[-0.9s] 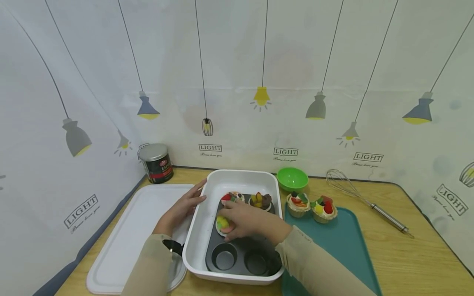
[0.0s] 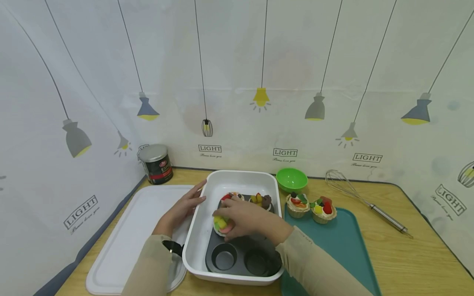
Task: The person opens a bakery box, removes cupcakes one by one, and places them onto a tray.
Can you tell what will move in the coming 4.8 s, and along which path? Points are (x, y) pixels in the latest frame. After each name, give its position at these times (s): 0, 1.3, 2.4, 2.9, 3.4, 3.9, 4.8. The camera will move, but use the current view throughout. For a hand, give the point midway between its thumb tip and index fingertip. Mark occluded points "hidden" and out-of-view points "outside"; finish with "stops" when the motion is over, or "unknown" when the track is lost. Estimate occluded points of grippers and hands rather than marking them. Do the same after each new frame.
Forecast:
cupcake with yellow fruit and pink topping: (223, 224) (251, 207) (303, 217) (300, 225) stops
right hand: (220, 223) (244, 207) (292, 215) (291, 222) (291, 221) (291, 217) (223, 201)

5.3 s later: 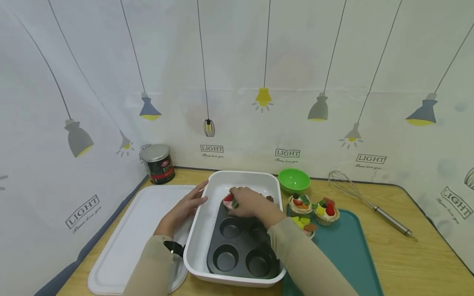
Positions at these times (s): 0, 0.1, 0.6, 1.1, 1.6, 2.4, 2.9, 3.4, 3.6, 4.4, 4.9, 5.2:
pink cupcake with strawberry and green leaf: (233, 202) (233, 202) (231, 202) (230, 198) (251, 194) (329, 212) (329, 231) (331, 234) stops
right hand: (230, 199) (230, 199) (229, 200) (229, 195) (249, 193) (316, 209) (321, 229) (324, 233) (326, 231) (313, 217) (300, 209) (275, 200)

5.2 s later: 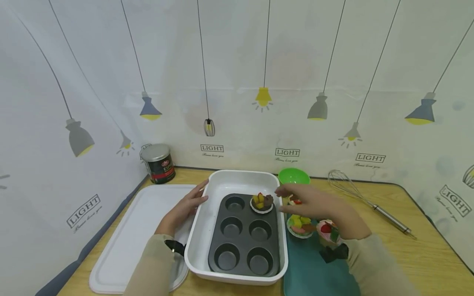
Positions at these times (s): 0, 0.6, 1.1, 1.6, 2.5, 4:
chocolate cupcake with orange fruit: (261, 203) (261, 202) (261, 203) (261, 203) (260, 200) (305, 214)
right hand: (275, 199) (256, 199) (257, 202) (257, 202) (256, 198) (295, 212)

